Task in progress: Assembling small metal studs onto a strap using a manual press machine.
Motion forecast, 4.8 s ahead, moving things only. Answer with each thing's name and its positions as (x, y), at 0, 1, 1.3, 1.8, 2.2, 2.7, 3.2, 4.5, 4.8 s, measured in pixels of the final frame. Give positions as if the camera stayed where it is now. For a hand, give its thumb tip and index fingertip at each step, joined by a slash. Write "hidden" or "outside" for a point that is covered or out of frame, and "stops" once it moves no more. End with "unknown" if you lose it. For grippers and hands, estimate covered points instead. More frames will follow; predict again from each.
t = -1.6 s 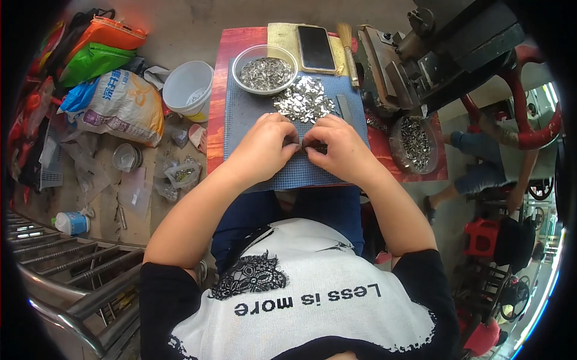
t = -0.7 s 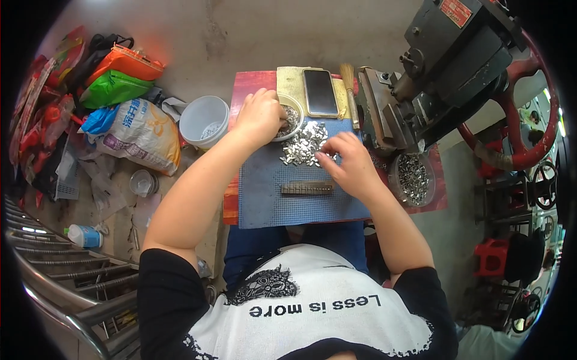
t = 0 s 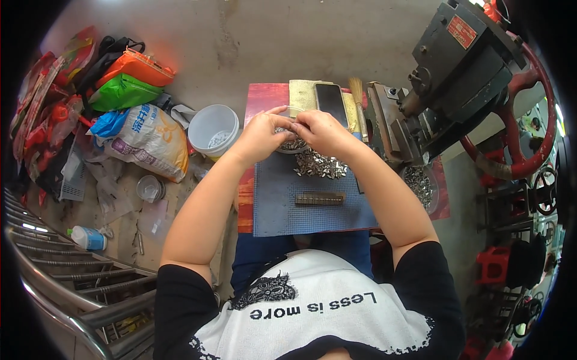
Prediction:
slotted dark metal jig bar: (320, 198) (320, 198) (320, 198) (303, 199) (305, 200) (306, 199) (315, 198) stops
left hand: (295, 136)/(297, 131) (293, 132)/(286, 126) (286, 139)/(278, 131) (304, 202)/(294, 191) stops
right hand: (293, 126)/(299, 128) (293, 119)/(296, 122) (296, 131)/(301, 135) (300, 191)/(306, 186) (308, 192)/(312, 185) (310, 193)/(314, 186) (331, 194)/(333, 187) (326, 192)/(329, 187) (322, 184)/(326, 180)

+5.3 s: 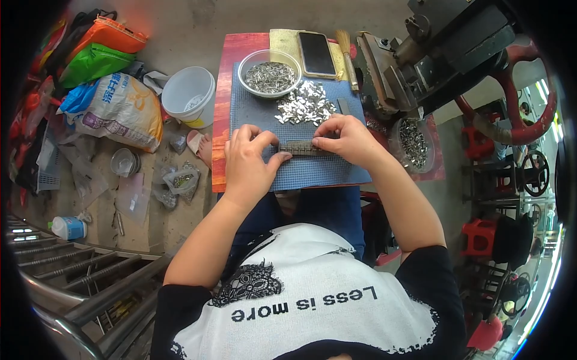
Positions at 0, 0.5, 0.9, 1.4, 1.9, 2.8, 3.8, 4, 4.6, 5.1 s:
slotted dark metal jig bar: (301, 148) (303, 147) (305, 147) (299, 152) (322, 144) (405, 93) (406, 75) (406, 74) (413, 90) (432, 92)
flat grey metal plate: (343, 106) (344, 109) (345, 112) (297, 147) (322, 138) (397, 89) hidden hidden (397, 86) (408, 88)
right hand: (314, 144)/(317, 141) (308, 73)/(310, 70) (344, 123)/(351, 116) (311, 156)/(308, 144) (337, 151)/(337, 137) (407, 83)/(406, 86) (533, 111)/(536, 116) (509, 121)/(517, 128) (499, 121)/(506, 129) (437, 121)/(427, 122)

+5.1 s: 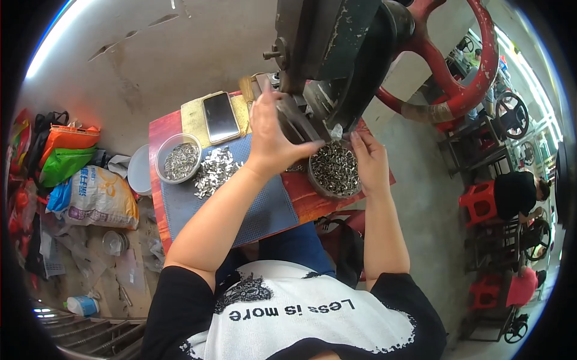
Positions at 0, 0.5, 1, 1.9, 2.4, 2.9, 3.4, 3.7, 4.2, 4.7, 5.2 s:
slotted dark metal jig bar: (305, 121) (346, 148) (294, 167) (230, 212) (221, 217) stops
flat grey metal plate: (298, 120) (308, 156) (253, 161) stops
left hand: (318, 148)/(269, 82) (314, 178)/(289, 113) (243, 174)/(231, 152) (221, 219)/(217, 208) (239, 187)/(235, 182) (210, 201)/(208, 199) (213, 216)/(210, 212) (216, 216)/(212, 211) (209, 218)/(204, 208) (202, 196)/(200, 192) (213, 215)/(210, 210)
right hand: (352, 134)/(346, 137) (343, 156)/(349, 151) (293, 179)/(290, 166) (252, 183)/(254, 177) (253, 182)/(257, 178) (256, 205)/(255, 198) (251, 184)/(250, 172) (228, 185)/(222, 173) (220, 188)/(217, 183) (223, 196)/(222, 190) (238, 200)/(236, 193)

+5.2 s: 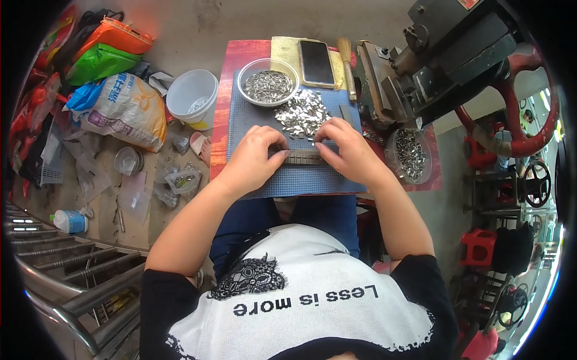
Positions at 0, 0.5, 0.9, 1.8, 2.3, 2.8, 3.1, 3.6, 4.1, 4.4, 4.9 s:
left hand: (284, 154)/(283, 148) (281, 150)/(283, 144) (283, 136)/(286, 132) (289, 149)/(286, 144) (290, 158)/(289, 153) (298, 134)/(297, 127) (293, 140)/(292, 137) (296, 158)/(294, 154) (286, 157)/(283, 147) (283, 167)/(279, 154) (255, 95)/(252, 82)
right hand: (319, 148)/(320, 140) (322, 152)/(321, 146) (317, 142)/(317, 137) (315, 137)/(317, 133) (313, 138)/(317, 133) (320, 139)/(321, 132) (318, 145)/(316, 137) (317, 154)/(319, 147) (322, 151)/(320, 145) (329, 147)/(330, 143) (330, 147)/(333, 150)

